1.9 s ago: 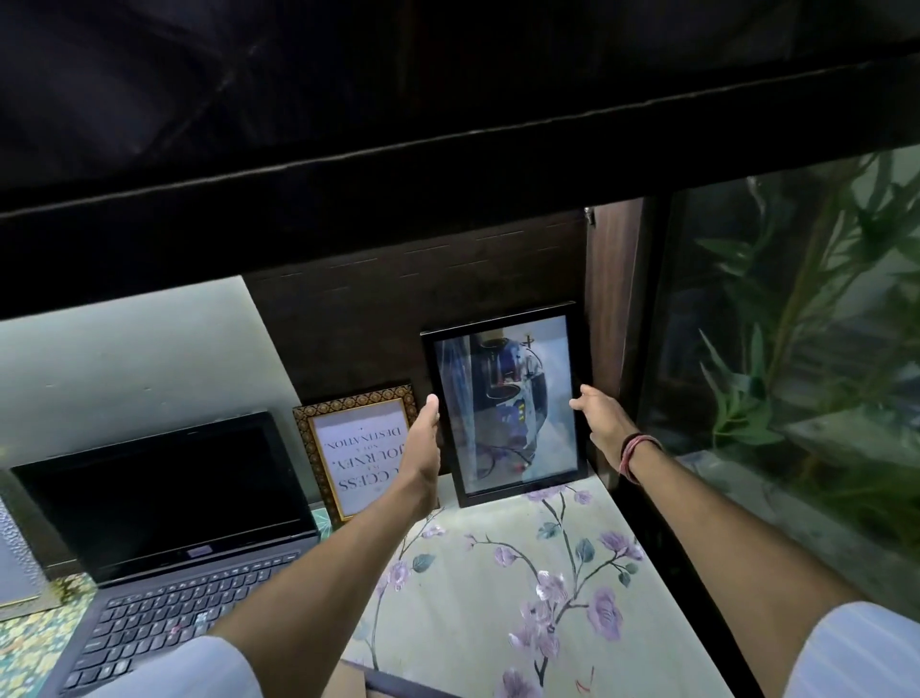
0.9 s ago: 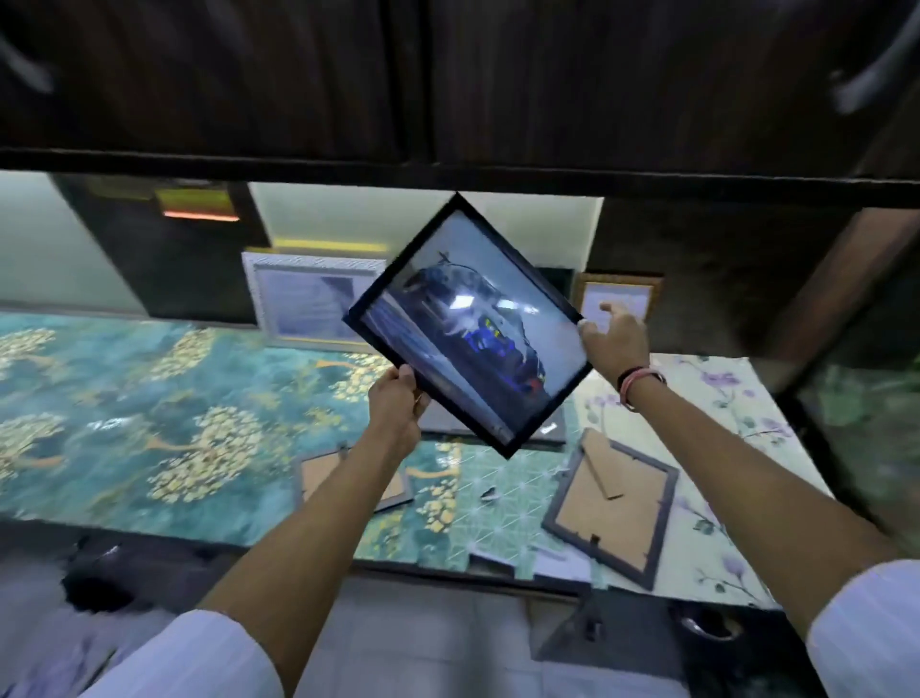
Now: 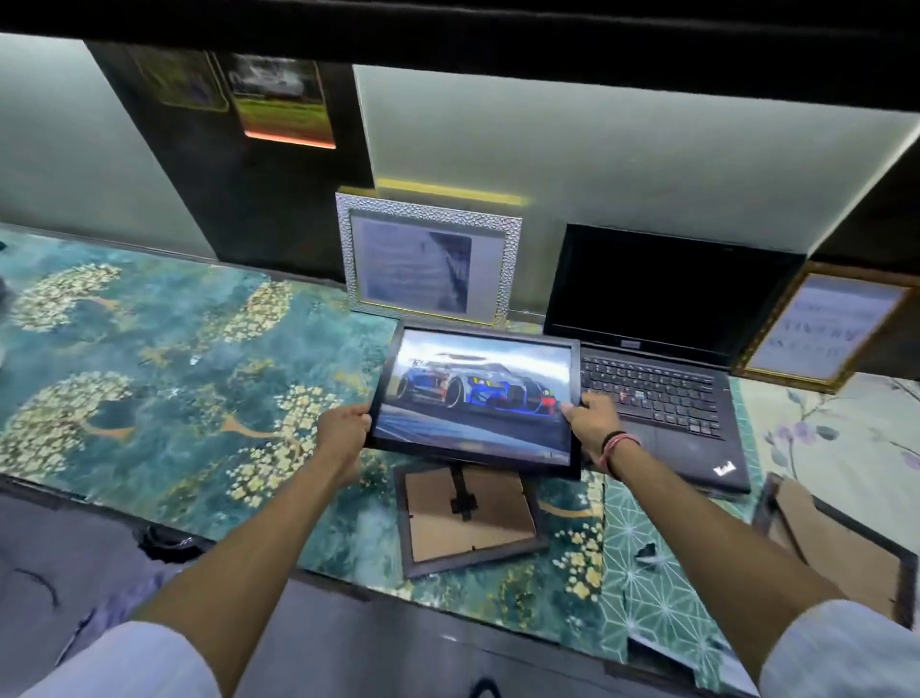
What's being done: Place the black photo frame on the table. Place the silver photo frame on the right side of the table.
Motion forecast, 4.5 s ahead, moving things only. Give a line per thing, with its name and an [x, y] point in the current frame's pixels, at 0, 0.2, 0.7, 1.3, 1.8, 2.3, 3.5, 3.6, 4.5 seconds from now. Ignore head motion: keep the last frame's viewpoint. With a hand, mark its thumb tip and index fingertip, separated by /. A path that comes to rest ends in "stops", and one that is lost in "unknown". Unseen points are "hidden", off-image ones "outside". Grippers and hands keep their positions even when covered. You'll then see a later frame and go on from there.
silver textured photo frame: [427, 263] [427, 263] [427, 263] [432, 270] [438, 268] [505, 307] [918, 375] outside outside
left hand: [367, 431]/[382, 414] [357, 418]/[368, 408] [356, 401]/[358, 401] [361, 282]/[355, 255] [342, 253]/[344, 246] [378, 272]/[383, 295] outside/[900, 329] outside [904, 335]/[917, 344]
right hand: [559, 408]/[563, 418] [544, 408]/[559, 417] [536, 383]/[541, 386] [505, 284]/[511, 270] [502, 272]/[509, 259] [588, 327]/[589, 320] outside outside outside

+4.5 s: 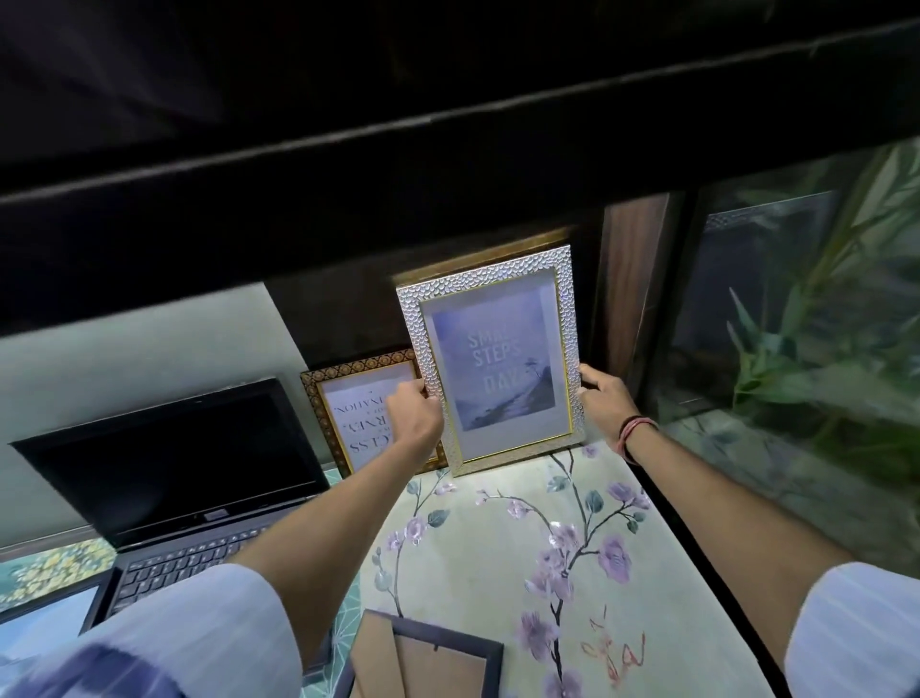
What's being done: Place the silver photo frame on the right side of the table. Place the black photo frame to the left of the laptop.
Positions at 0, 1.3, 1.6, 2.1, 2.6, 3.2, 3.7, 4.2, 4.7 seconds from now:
black photo frame with car picture: [46, 630] [46, 630] [46, 630] outside outside outside outside outside outside
silver textured photo frame: [494, 360] [521, 351] stops
left hand: [428, 403]/[440, 407] [130, 603]/[134, 598] outside outside outside outside outside outside [203, 600]/[206, 580]
right hand: [576, 395]/[571, 371] [174, 596]/[154, 596] [66, 676]/[41, 697] [47, 664]/[25, 675] [54, 543]/[105, 496] [29, 549]/[99, 488] [44, 546]/[95, 484] [26, 597]/[74, 539] [253, 541]/[239, 533]

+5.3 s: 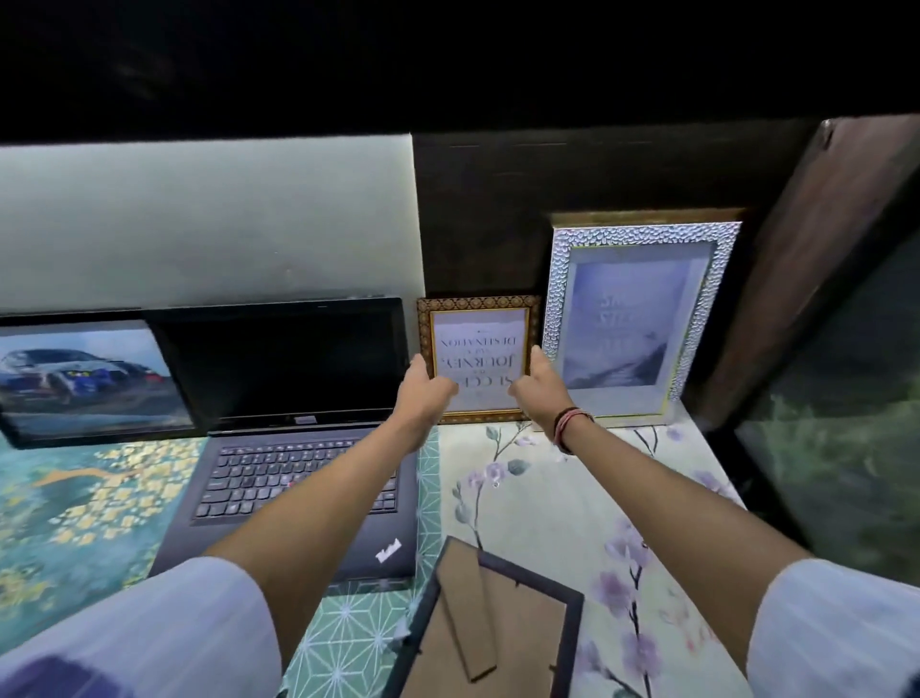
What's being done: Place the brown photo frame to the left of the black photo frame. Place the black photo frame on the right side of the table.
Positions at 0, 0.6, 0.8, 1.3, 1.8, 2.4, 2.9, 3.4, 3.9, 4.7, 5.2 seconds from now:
ornate brown-gold 'Success' photo frame: [479, 358] [478, 378] [456, 399] [281, 412] outside outside outside outside outside stops
dark 'Stay Focused' photo frame: [489, 633] [489, 633] [489, 633] [489, 633] [489, 633] [489, 633] [489, 633] [489, 633] [489, 633] [489, 633] [487, 675]
left hand: [453, 392]/[443, 363] [427, 398]/[429, 396] [397, 425]/[403, 419] [179, 480]/[161, 470] outside outside outside outside outside [191, 685]/[209, 648] outside
right hand: [517, 389]/[523, 351] [522, 417]/[515, 386] [516, 430]/[523, 421] [334, 414]/[320, 410] outside outside outside outside outside [242, 657]/[244, 633] [473, 696]/[512, 654]

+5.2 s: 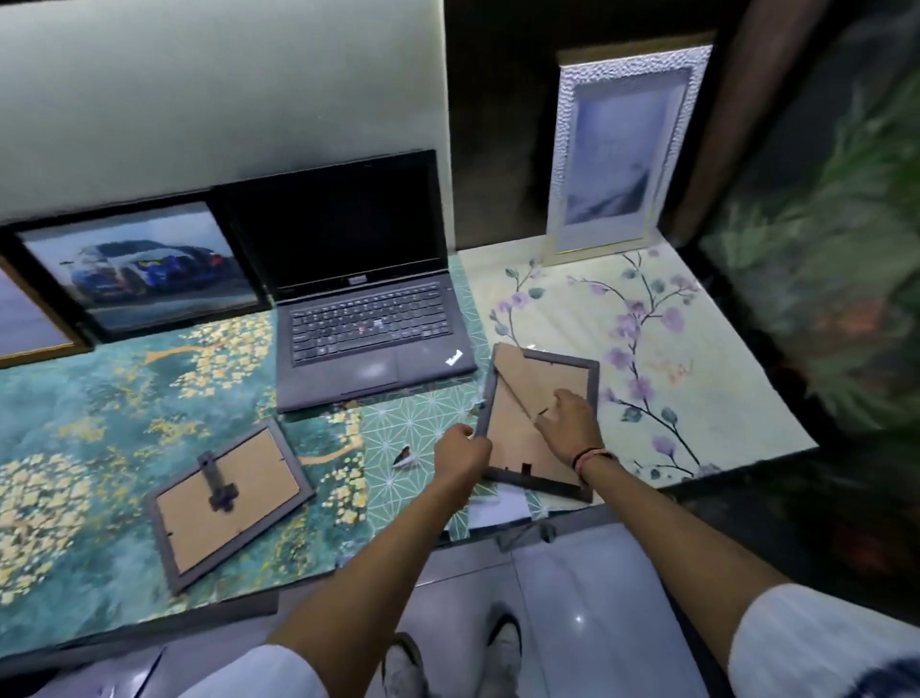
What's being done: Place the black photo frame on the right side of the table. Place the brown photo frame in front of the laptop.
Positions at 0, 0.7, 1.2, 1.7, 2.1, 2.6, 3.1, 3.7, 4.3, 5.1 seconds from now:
dark 'Stay Focused' photo frame: [539, 420] [539, 417] [600, 362] [563, 334] [558, 340] [556, 351] [569, 350] stops
small brown 'Great Things' photo frame: [230, 502] [230, 502] [230, 502] [230, 502] [230, 502] [230, 502] [230, 502] [235, 495] [237, 496] [179, 422]
left hand: [484, 445]/[481, 438] [462, 431]/[484, 376] [510, 345]/[513, 344] [501, 349]/[506, 343] [501, 373]/[512, 361] [492, 394]/[504, 377] [405, 428]/[407, 408] [235, 490]/[221, 494] [165, 515]/[154, 501] [102, 487]/[110, 468]
right hand: [537, 422]/[556, 401] [534, 382]/[558, 394] [581, 334]/[576, 339] [621, 365]/[600, 369] [609, 387]/[598, 386] [604, 405]/[595, 404] [469, 441]/[465, 445] [297, 500]/[292, 502] [280, 502]/[291, 501] [195, 358]/[199, 385]

